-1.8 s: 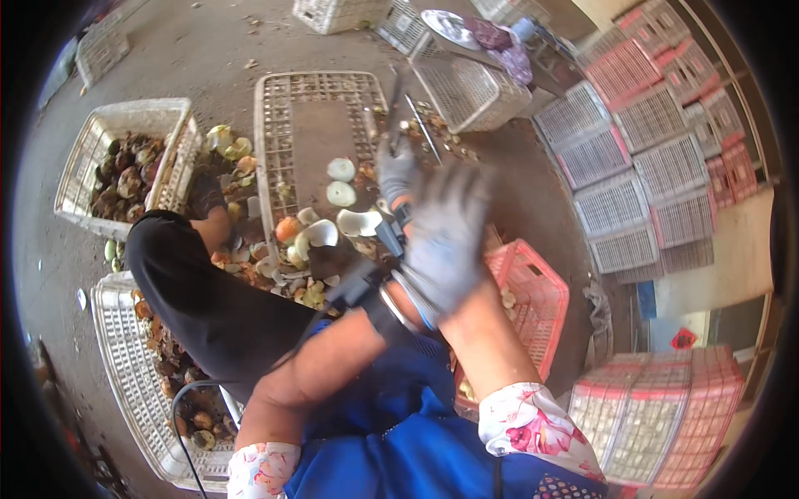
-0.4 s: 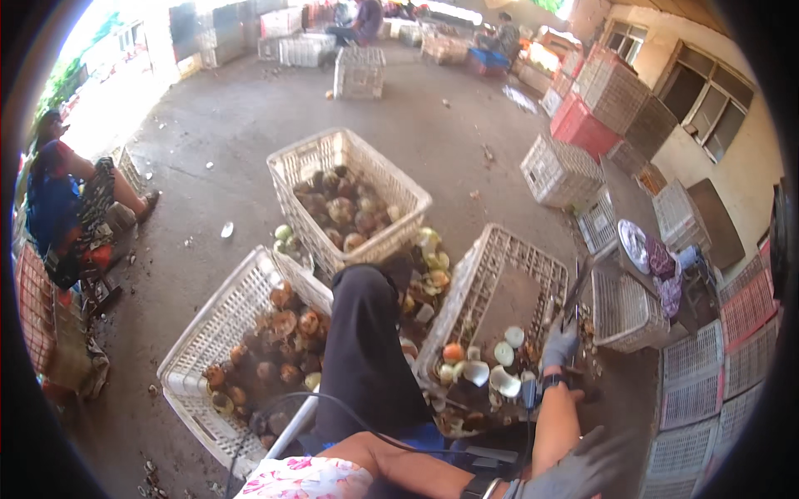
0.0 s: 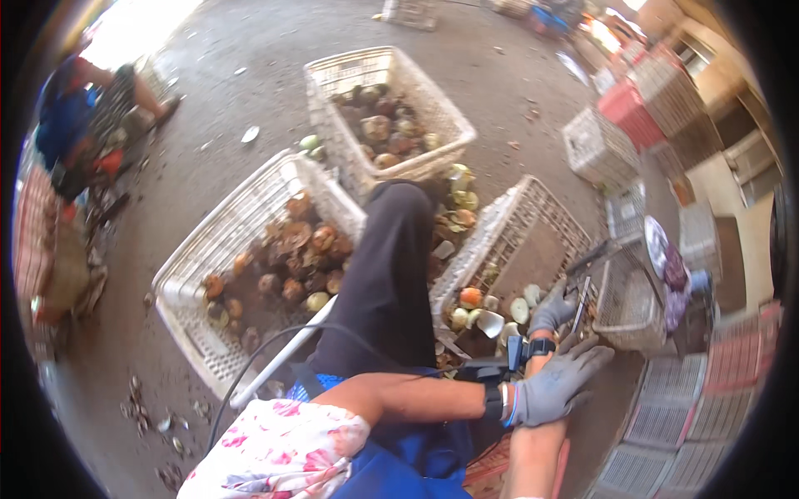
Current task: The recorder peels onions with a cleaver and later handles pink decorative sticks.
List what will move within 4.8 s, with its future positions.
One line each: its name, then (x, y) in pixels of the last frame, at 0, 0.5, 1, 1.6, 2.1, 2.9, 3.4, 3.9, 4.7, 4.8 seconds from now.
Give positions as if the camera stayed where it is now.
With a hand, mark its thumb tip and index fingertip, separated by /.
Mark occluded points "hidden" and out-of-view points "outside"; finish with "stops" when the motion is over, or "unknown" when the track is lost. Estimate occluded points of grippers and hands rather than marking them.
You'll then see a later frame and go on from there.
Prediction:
steel cleaver: (584, 262) (552, 254) (552, 259) (540, 262) (496, 316) (506, 352) (487, 355) (482, 319) (504, 342) (499, 350)
onion: hidden hidden (267, 289) (263, 278) (491, 299) (475, 319) (479, 319) (473, 322) (489, 327) (490, 326)
left hand: (583, 397)/(607, 349) (283, 202)/(287, 205) (276, 298)/(274, 282) (267, 278)/(265, 275) (494, 310)/(500, 290) (479, 339)/(474, 300) (477, 336)/(482, 299) (487, 341)/(479, 316) (481, 338)/(501, 308) (476, 339)/(502, 306)
right hand: (565, 274)/(565, 280) (536, 275)/(531, 281) (536, 284)/(532, 288) (523, 287)/(522, 289) (478, 354)/(478, 349) (494, 401)/(509, 384) (491, 408)/(507, 382) (487, 369)/(500, 349) (487, 380)/(488, 383) (482, 391)/(484, 393)

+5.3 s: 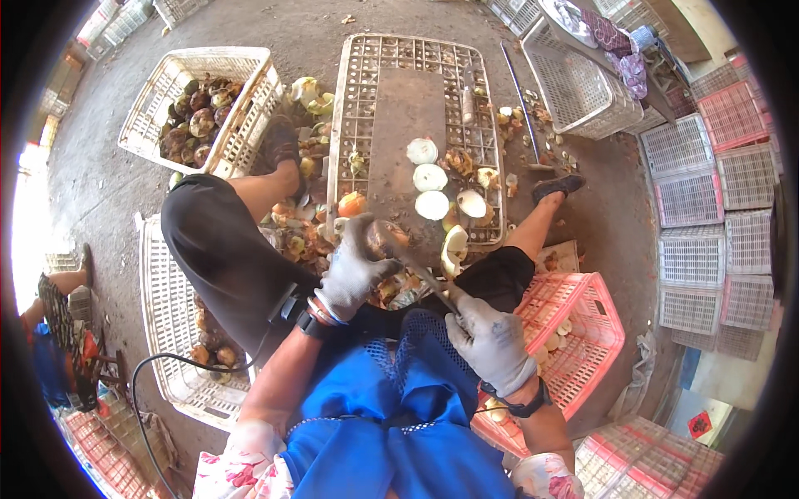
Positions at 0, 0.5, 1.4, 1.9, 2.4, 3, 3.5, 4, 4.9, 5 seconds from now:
steel cleaver: (413, 264) (420, 283) (436, 230) (469, 211) (411, 245) (408, 244) (422, 244) (426, 241) (432, 241) (433, 241)
onion: (386, 238) (393, 241) (391, 239) (387, 225) (381, 229) (387, 231) (391, 226) (397, 223) stops
left hand: (398, 260)/(373, 218) (400, 258)/(377, 220) (384, 230)/(378, 207) (365, 213)/(368, 215) (374, 220)/(364, 199) (390, 243)/(383, 207) (372, 239)/(368, 213) (348, 237)/(353, 229) (376, 230)/(374, 222) (377, 231)/(376, 223)
right hand: (451, 316)/(453, 290) (467, 340)/(469, 306) (437, 295)/(437, 291) (447, 291)/(447, 287) (414, 300)/(417, 298) (411, 298)/(419, 297) (425, 297)/(426, 299) (435, 289)/(433, 293) stops

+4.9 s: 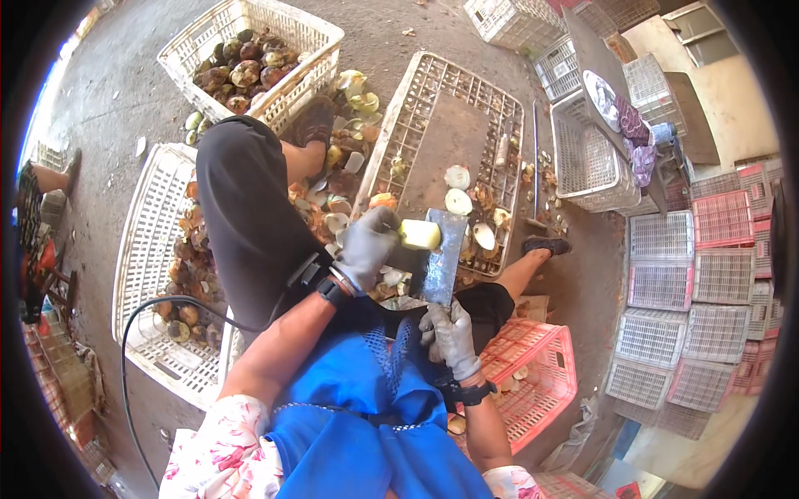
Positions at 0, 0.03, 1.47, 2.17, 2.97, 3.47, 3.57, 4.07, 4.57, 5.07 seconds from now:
steel cleaver: (441, 258) (441, 258) (450, 259) (450, 260) (503, 251) (559, 353) (558, 392) (530, 230) (457, 112) (473, 118)
onion: (419, 235) (420, 235) (427, 238) (439, 233) (518, 208) (584, 316) (570, 363) hidden hidden hidden
left hand: (394, 234)/(395, 226) (395, 235)/(396, 227) (407, 240)/(408, 231) (406, 225)/(403, 219) (416, 230)/(410, 217) (401, 203)/(402, 197) (400, 201)/(402, 189) (297, 213)/(311, 194) (161, 298)/(161, 293) (251, 264)/(241, 268)
right hand: (431, 303)/(427, 303) (431, 303)/(427, 303) (445, 298)/(445, 312) (452, 298)/(448, 310) (500, 303)/(483, 288) (547, 378)/(537, 365) (536, 407)/(529, 408) (504, 263)/(500, 269) (453, 137)/(449, 146) (471, 147)/(466, 151)

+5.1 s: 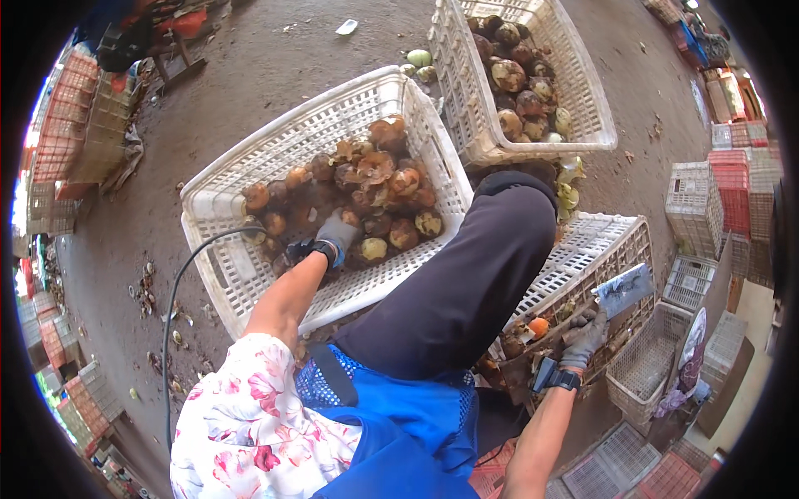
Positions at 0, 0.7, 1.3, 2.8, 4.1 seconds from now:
steel cleaver: (623, 291) (617, 287) (612, 288) (534, 344) (503, 387)
onion: (347, 218) (398, 223) (530, 352) (519, 346) (520, 353)
left hand: (360, 223)/(345, 214) (401, 257)/(415, 197) (517, 373)/(541, 332) (503, 369)/(524, 330) (517, 374)/(526, 327)
right hand: (603, 309)/(597, 307) (593, 299)/(589, 302) (584, 300)/(572, 300) (525, 365)/(531, 355) (487, 437)/(507, 422)

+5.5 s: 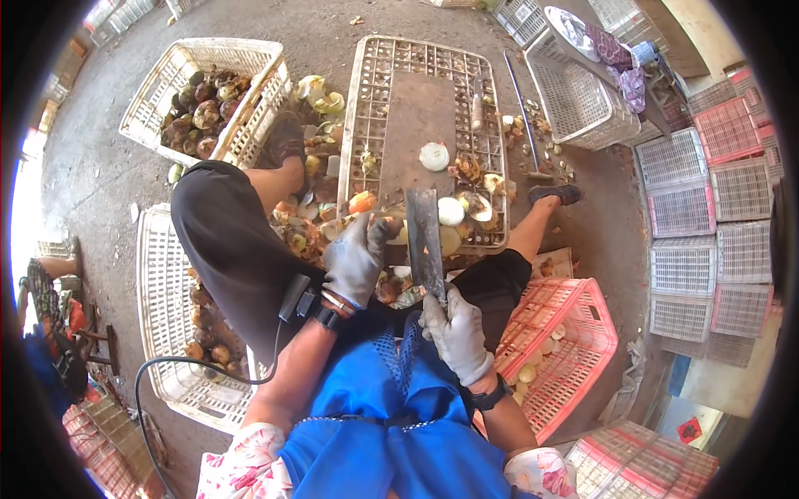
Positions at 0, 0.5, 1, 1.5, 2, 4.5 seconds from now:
steel cleaver: (424, 241) (453, 228) (409, 244) (432, 241) (459, 248) (425, 149)
onion: (391, 231) (394, 227) (391, 226) (415, 221) (450, 207) hidden
left hand: (387, 221)/(384, 223) (369, 218)/(370, 222) (361, 225)/(364, 212) (399, 232)/(393, 216) (394, 226)/(392, 219) (300, 124)/(314, 99)
right hand: (424, 298)/(424, 294) (436, 294)/(434, 291) (415, 293)/(415, 299) (449, 281)/(447, 295) (474, 286)/(451, 273) (434, 212)/(442, 178)

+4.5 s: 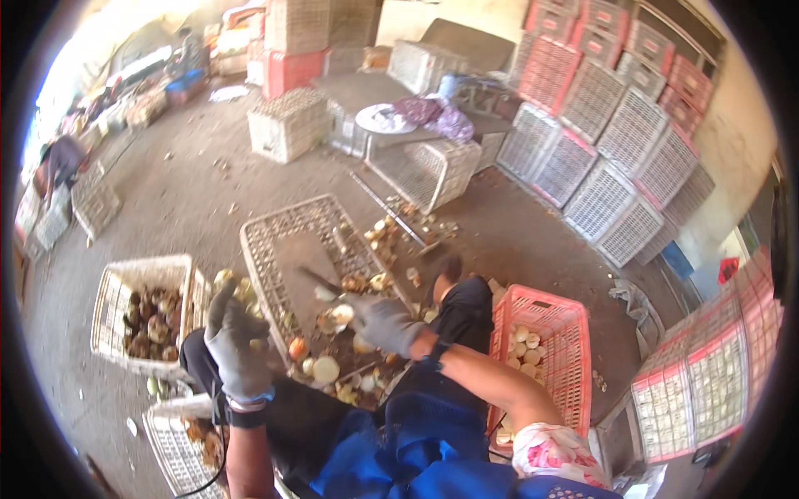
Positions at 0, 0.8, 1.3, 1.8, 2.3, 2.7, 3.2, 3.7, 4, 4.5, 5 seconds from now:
steel cleaver: (322, 282) (340, 256) (322, 286) (322, 286) (322, 286) (322, 286) hidden hidden hidden hidden hidden
left hand: (234, 299)/(235, 282) (319, 278)/(347, 279) (284, 234)/(292, 232) (291, 303)/(294, 283) (332, 318)/(336, 293) (397, 297)/(394, 287) (444, 185)/(442, 188) (468, 161)/(463, 149) (470, 167)/(469, 159) (474, 166)/(473, 160) (472, 175)/(473, 170)
right hand: (353, 321)/(346, 295) (345, 289)/(345, 281) (375, 237)/(379, 245) (375, 251)/(368, 237) (389, 258)/(382, 242) (470, 259)/(460, 253) (457, 303)/(447, 294) (480, 268)/(479, 262) (506, 249)/(502, 259) (476, 165)/(475, 168) (459, 172)/(458, 175)

